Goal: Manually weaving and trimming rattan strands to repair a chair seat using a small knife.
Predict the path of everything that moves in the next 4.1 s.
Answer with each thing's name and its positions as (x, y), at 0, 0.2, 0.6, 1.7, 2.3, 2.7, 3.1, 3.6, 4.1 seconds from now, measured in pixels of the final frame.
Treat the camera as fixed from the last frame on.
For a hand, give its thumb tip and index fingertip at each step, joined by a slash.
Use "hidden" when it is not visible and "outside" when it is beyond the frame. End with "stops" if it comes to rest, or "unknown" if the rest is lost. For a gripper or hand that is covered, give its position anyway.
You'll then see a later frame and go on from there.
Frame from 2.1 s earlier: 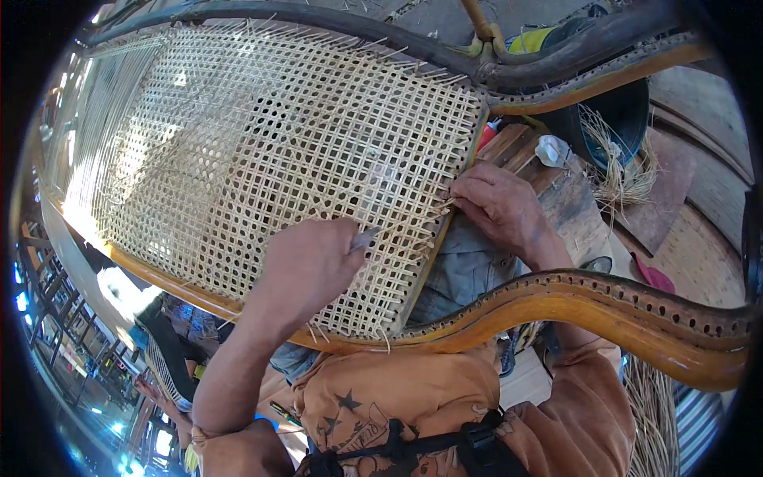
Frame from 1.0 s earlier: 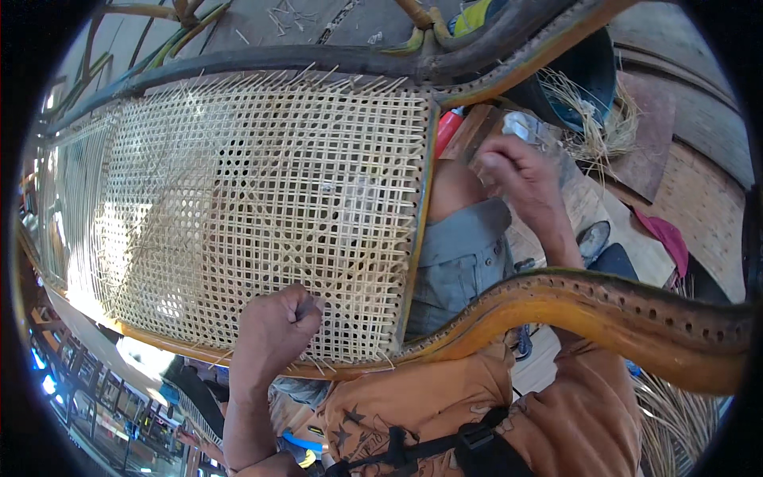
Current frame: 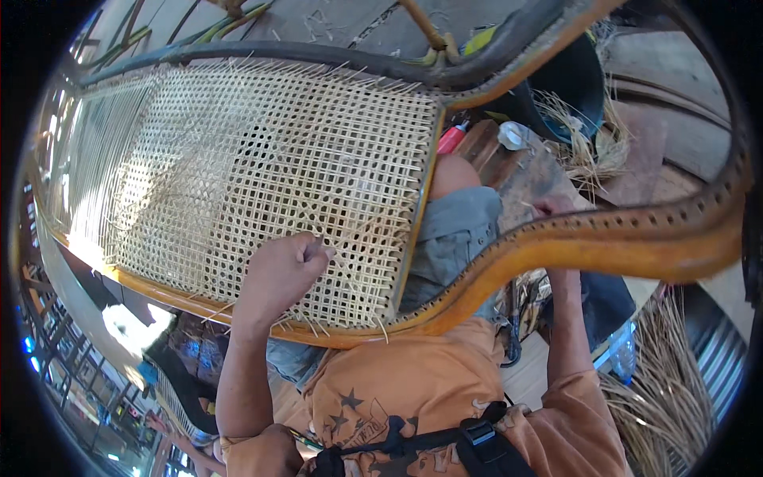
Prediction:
small knife with dark wrapped handle: (315, 252) (311, 257) (318, 262) (274, 291) (238, 395) (368, 199) (344, 213) (294, 183) (305, 188)
long thin rattan strand: (441, 222) (392, 207) (379, 220) (330, 249) (244, 341) (331, 290) (368, 196) (394, 184) (400, 179)
left hand: (327, 254)/(309, 265) (324, 258)/(306, 269) (330, 262)/(310, 272) (285, 293)/(275, 295) (230, 395)/(226, 389) (372, 218)/(374, 216) (334, 218)/(319, 217) (349, 219)/(350, 204) (359, 212)/(353, 210)
right hand: (540, 211)/(540, 201) (455, 185)/(449, 171) (440, 190)/(430, 186) (495, 160)/(490, 133) (263, 378)/(252, 370) (267, 223)/(275, 207) (381, 193)/(390, 186) (403, 195)/(403, 185) (410, 190)/(414, 177)

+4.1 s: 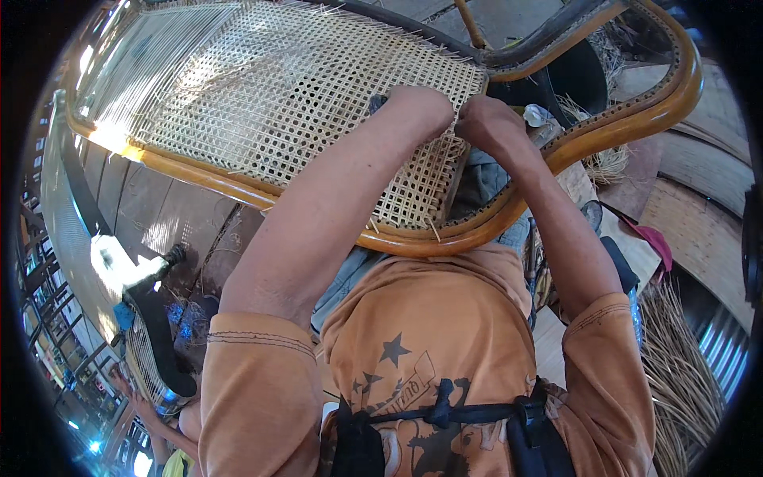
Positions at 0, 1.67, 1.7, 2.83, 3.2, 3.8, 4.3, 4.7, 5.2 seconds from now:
small knife with dark wrapped handle: (379, 105) (360, 102) (360, 103) (351, 108) (359, 99) (310, 127) (355, 101) (336, 128) (293, 124)
long thin rattan strand: (457, 119) (442, 129) (442, 129) (435, 138) (437, 133) (378, 131) (436, 135) (425, 138) (402, 141)
left hand: (423, 133)/(415, 134) (408, 132)/(412, 132) (408, 132)/(413, 132) (405, 132)/(405, 132) (405, 129)/(404, 125) (360, 126)/(325, 131) (404, 132)/(406, 131) (399, 143)/(392, 137) (354, 139)/(353, 137)
right hand: (465, 127)/(467, 122) (451, 130)/(457, 128) (451, 130)/(456, 128) (447, 140)/(447, 142) (443, 136)/(439, 127) (393, 124)/(392, 126) (436, 139)/(441, 135) (437, 144)/(439, 140) (427, 138)/(427, 131)

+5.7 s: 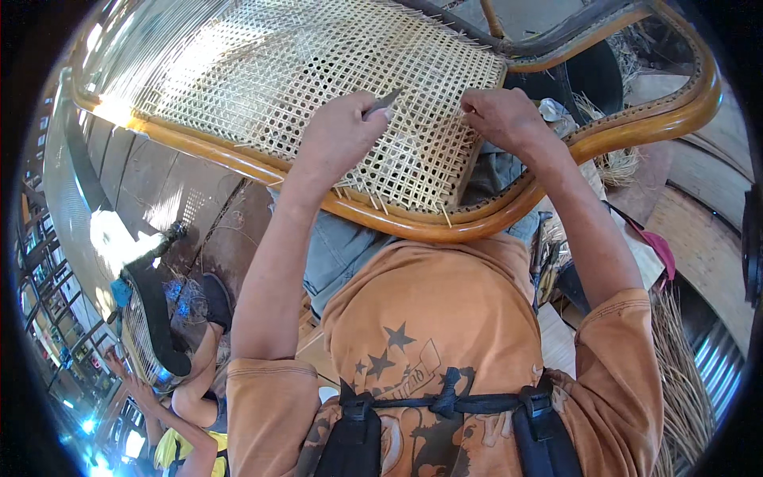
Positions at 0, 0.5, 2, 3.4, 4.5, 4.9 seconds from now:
small knife with dark wrapped handle: (374, 109) (385, 118) (393, 108) (337, 100) (291, 106) (340, 85)
long thin rattan strand: (435, 118) (425, 122) (440, 125) (433, 128) (405, 125) (430, 119)
left hand: (384, 116)/(372, 124) (373, 140)/(363, 146) (392, 121)/(373, 123) (400, 120)/(392, 115) (375, 119)/(359, 118) (392, 121)/(389, 115)
right hand: (479, 115)/(479, 108) (469, 108)/(456, 95) (457, 128)/(463, 131) (455, 134)/(456, 137) (415, 128)/(421, 130) (423, 123)/(429, 123)

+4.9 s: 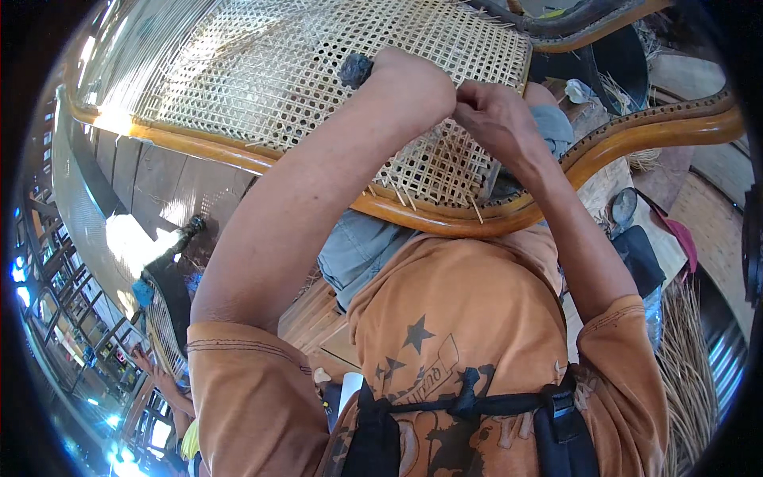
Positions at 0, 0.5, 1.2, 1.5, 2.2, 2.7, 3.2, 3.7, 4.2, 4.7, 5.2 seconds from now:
small knife with dark wrapped handle: (358, 70) (370, 73) (294, 112) (250, 134) (209, 181) (242, 197) (279, 192) (394, 124) (312, 115) (328, 105) (330, 117)
long thin rattan strand: (458, 105) (465, 113) (423, 122) (406, 116) (390, 127) (338, 154) (332, 167) (438, 127) (435, 124) (443, 123) (442, 126)
left hand: (417, 108)/(414, 101) (426, 111)/(424, 105) (386, 120)/(366, 116) (356, 119)/(325, 120) (313, 147)/(285, 154) (249, 196)/(227, 207) (295, 185)/(260, 204) (409, 133)/(376, 139) (396, 114)/(383, 116) (400, 118)/(394, 121) (407, 125)/(397, 125)
right hand: (451, 110)/(456, 108) (454, 119)/(460, 117) (456, 110)/(450, 106) (461, 119)/(458, 114) (474, 113)/(478, 104) (457, 109)/(457, 103) (387, 158)/(394, 149) (459, 139)/(463, 142) (458, 128)/(464, 139) (457, 127)/(461, 136) (454, 135)/(460, 139)

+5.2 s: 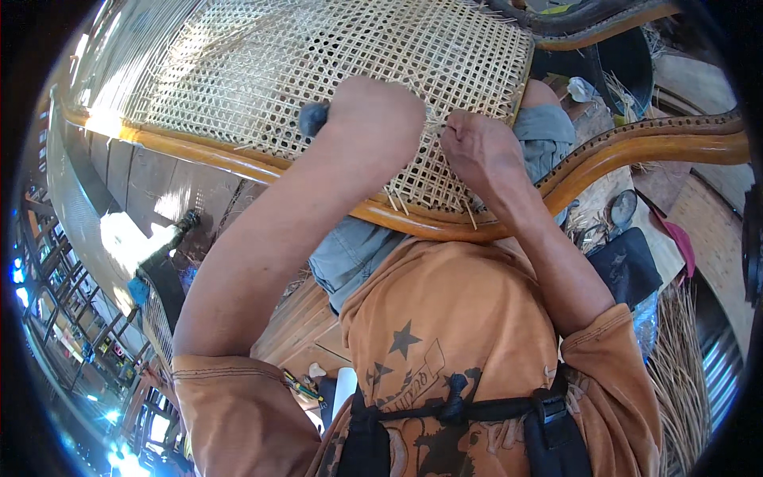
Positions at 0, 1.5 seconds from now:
small knife with dark wrapped handle: (316, 118) (283, 97)
long thin rattan strand: (435, 125) (409, 122)
left hand: (397, 126)/(387, 125) (378, 117)/(353, 111)
right hand: (448, 135)/(454, 138) (433, 101)/(438, 94)

